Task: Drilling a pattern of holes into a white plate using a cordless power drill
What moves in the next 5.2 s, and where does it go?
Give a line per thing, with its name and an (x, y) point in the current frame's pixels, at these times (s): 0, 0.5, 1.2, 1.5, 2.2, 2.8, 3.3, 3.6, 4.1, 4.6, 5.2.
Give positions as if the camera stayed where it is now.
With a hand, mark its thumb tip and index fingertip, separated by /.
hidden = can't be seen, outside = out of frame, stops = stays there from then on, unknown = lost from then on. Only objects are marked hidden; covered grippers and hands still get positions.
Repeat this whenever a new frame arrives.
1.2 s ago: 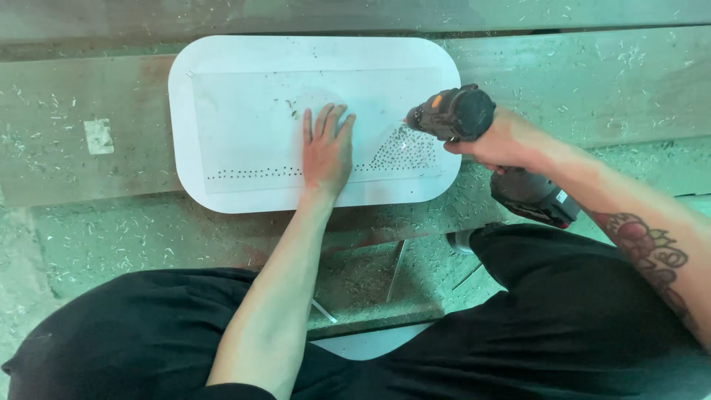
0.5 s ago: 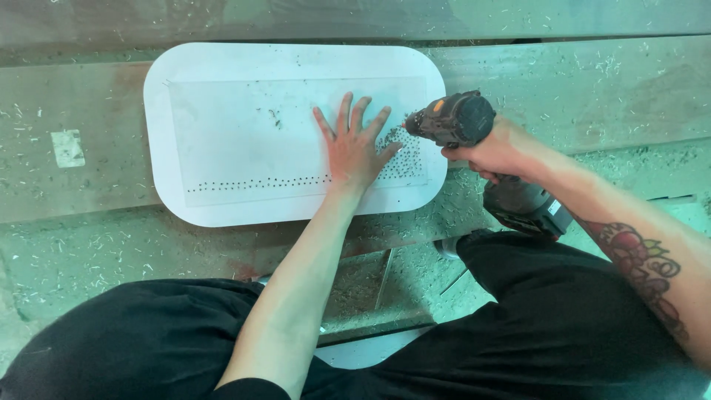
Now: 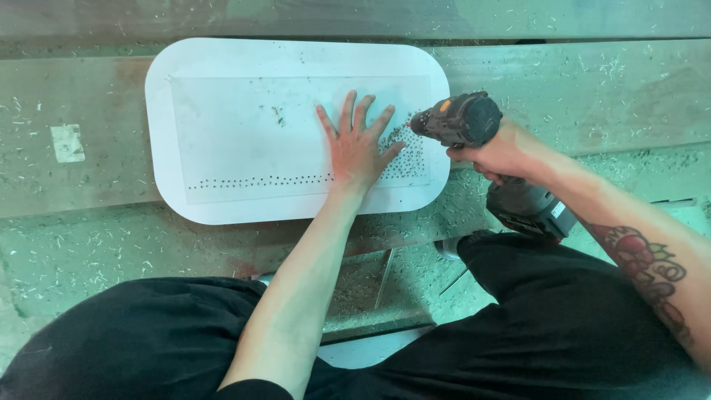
black cordless power drill: (474, 130) (475, 132) (471, 130) (467, 130) (471, 127) (472, 130) (473, 131) (472, 130) (494, 124) (486, 135) (473, 131)
left hand: (403, 144)/(393, 111) (403, 145)/(393, 110) (405, 146)/(394, 112) (405, 146)/(394, 113) (408, 147)/(394, 107) (409, 146)/(395, 107) (406, 146)/(394, 108) (404, 145)/(393, 107) (406, 143)/(395, 109) (399, 153)/(395, 133) (398, 150)/(401, 134)

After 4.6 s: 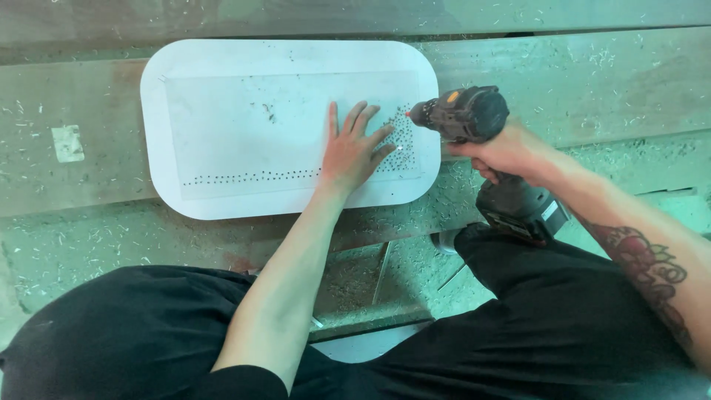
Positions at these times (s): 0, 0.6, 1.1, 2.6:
black cordless power drill: (479, 126) (466, 123) stops
right hand: (452, 147)/(469, 155) (441, 146)/(459, 153) (441, 144)/(454, 151) (447, 150)/(455, 158)

